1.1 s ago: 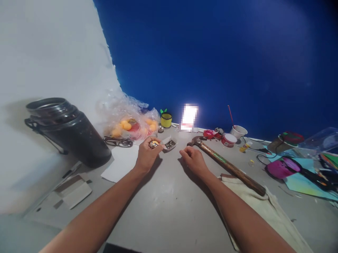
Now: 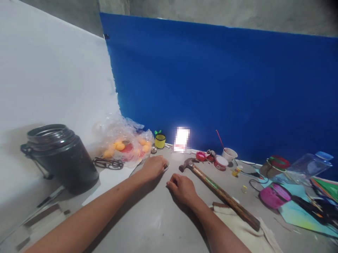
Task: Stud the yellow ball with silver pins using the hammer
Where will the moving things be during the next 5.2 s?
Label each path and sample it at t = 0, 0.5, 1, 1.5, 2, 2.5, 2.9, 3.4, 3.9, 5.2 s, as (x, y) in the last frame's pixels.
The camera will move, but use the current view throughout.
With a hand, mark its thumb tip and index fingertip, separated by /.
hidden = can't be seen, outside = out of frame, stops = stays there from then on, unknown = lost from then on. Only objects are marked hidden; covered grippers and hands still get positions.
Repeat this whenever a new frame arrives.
yellow ball studded with silver pins: (157, 169) (160, 172) (161, 180) (164, 183) stops
small silver pin: hidden (171, 178) (167, 181) (171, 180) (168, 184) (168, 183) (167, 183) (168, 184) hidden hidden
right hand: (169, 184)/(172, 187) (171, 175)/(172, 178) (168, 184)/(168, 185) (170, 178)/(171, 180) (168, 184)/(170, 184) (167, 185)/(170, 184) (166, 186)/(169, 186) (165, 186)/(169, 187) (166, 188)/(169, 188) (170, 175)/(171, 184)

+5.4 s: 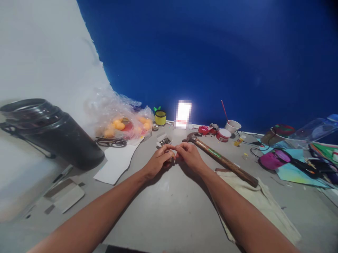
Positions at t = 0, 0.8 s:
yellow ball studded with silver pins: (172, 157) (167, 152)
left hand: (176, 155)/(176, 150) (170, 146)/(172, 147)
right hand: (174, 146)/(178, 153) (196, 144)/(199, 142)

